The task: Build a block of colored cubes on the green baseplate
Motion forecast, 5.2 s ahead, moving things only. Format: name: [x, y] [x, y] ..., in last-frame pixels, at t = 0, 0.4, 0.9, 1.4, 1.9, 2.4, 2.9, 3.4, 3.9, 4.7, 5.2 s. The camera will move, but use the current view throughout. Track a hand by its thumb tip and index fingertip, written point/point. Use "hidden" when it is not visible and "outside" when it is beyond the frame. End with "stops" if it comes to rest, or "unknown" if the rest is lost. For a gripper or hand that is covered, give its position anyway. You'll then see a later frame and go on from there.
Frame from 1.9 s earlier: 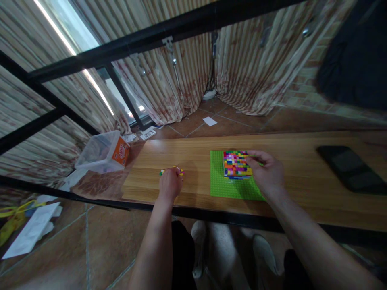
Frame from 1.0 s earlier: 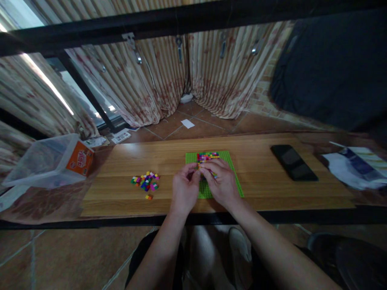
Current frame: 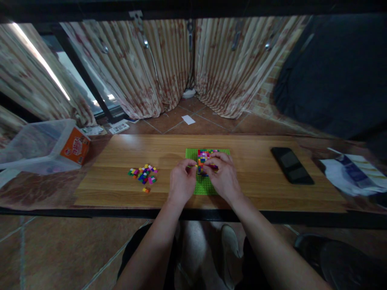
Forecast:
small orange cube: [146, 190] [146, 190] [146, 190] [146, 190] [146, 190] [146, 190] [146, 190] [146, 190] [146, 190] [142, 191] [174, 172]
left hand: [194, 168]/[198, 167] [198, 168]/[202, 167] [200, 167]/[204, 166] [194, 166]/[197, 165] [197, 167]/[200, 167] [199, 168]/[203, 166] [201, 167]/[204, 166] [199, 168]/[200, 164] [198, 168]/[200, 165] [143, 195]/[151, 191] [173, 173]/[174, 172]
right hand: [205, 166]/[202, 167] [205, 166]/[202, 168] [206, 166]/[202, 166] [208, 164]/[212, 151] [209, 164]/[212, 151] [206, 163]/[212, 151] [208, 162]/[211, 152] [206, 165]/[212, 151] [206, 165]/[212, 152] [213, 158]/[219, 150] [201, 164]/[195, 160]

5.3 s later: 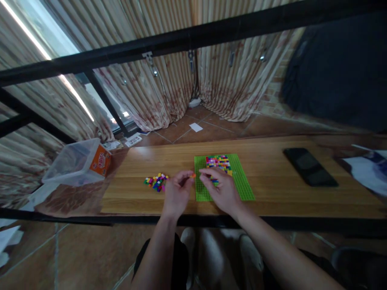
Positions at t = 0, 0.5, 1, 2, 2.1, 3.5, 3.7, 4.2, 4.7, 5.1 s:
small orange cube: [193, 176] [205, 171] hidden hidden hidden hidden hidden hidden hidden hidden
left hand: [195, 178]/[196, 175] [206, 176]/[207, 173] [201, 179]/[206, 172] [205, 183]/[210, 174] [205, 183]/[210, 175] [209, 178]/[209, 172] [209, 178]/[209, 172] [210, 180]/[210, 173] [174, 184]/[177, 178] [165, 189]/[167, 185]
right hand: [203, 177]/[197, 174] [207, 173]/[201, 172] [211, 172]/[207, 173] [211, 173]/[207, 175] [211, 173]/[207, 175] [233, 174]/[229, 174] [233, 173]/[229, 174] [232, 173]/[231, 176] [233, 171]/[231, 169] [230, 166]/[227, 167]

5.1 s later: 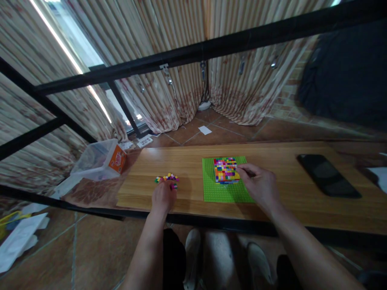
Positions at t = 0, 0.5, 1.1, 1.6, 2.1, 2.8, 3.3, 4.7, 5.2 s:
small green and pink cube piece: hidden hidden [208, 177] [209, 178] [203, 175] [199, 170] stops
black smartphone: [327, 176] [327, 176] [327, 176] [327, 176] [327, 176] [323, 171] [304, 176] stops
left hand: [174, 188]/[176, 185] [182, 182]/[181, 180] [212, 181]/[211, 178] [212, 181]/[211, 179] [207, 175]/[204, 174] [205, 170]/[198, 171] [204, 170]/[198, 168] stops
right hand: [238, 169]/[235, 170] [233, 170]/[229, 171] [213, 179]/[207, 178] [213, 181]/[207, 180] [282, 157]/[274, 153] [303, 169]/[336, 170] [285, 177]/[317, 177] [305, 181]/[313, 180] [318, 171]/[331, 175]

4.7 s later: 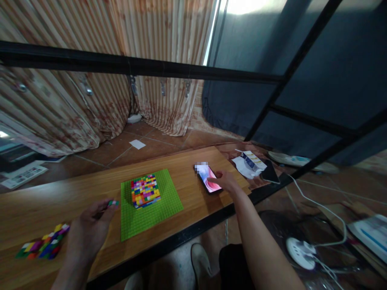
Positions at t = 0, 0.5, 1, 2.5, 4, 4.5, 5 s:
small green and pink cube piece: [113, 203] [114, 204] [118, 203] [138, 199] [129, 201] hidden hidden
left hand: [116, 206]/[113, 201] [117, 205]/[114, 201] [120, 205]/[119, 202] [141, 202]/[141, 197] [129, 204]/[131, 197] [124, 201]/[127, 204] [128, 204]/[131, 200]
right hand: [209, 180]/[213, 178] [214, 170]/[221, 171] [226, 163]/[227, 164] [142, 199]/[135, 203] [140, 202]/[135, 201] [144, 197]/[140, 196] [153, 190]/[152, 189]

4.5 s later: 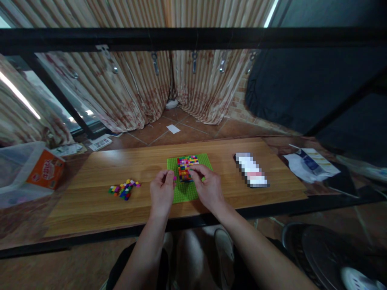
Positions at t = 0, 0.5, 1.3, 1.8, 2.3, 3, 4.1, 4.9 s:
small green and pink cube piece: hidden hidden hidden hidden hidden [176, 177] [183, 176] [183, 176]
left hand: [173, 171]/[174, 175] [174, 175]/[176, 173] [177, 177]/[180, 175] [177, 177]/[180, 175] [177, 178]/[180, 176] [179, 178]/[180, 175] [185, 180]/[187, 175] [184, 179]/[187, 175]
right hand: [191, 172]/[186, 170] [199, 167]/[196, 166] [198, 172]/[196, 172] [199, 173]/[196, 172] [196, 173]/[198, 170] [196, 172]/[199, 167] [187, 177]/[182, 179] [187, 178]/[181, 179]

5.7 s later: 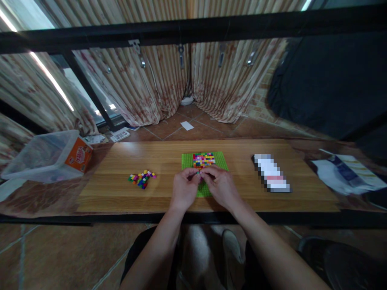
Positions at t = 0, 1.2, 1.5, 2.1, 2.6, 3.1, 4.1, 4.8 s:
small green and pink cube piece: [200, 172] [207, 171] [208, 170] [210, 170] hidden hidden [202, 172] [204, 173]
left hand: [201, 175]/[203, 174] [208, 181]/[212, 173] [210, 182]/[214, 173] [210, 182]/[212, 173] [210, 182]/[214, 173] [211, 182]/[213, 174] [201, 171]/[201, 166] [200, 172]/[202, 169]
right hand: [202, 173]/[198, 177] [213, 171]/[210, 171] [215, 171]/[211, 170] [214, 167]/[212, 167] [214, 169]/[211, 165] [213, 169]/[210, 166] [207, 167]/[204, 167] [205, 173]/[201, 174]

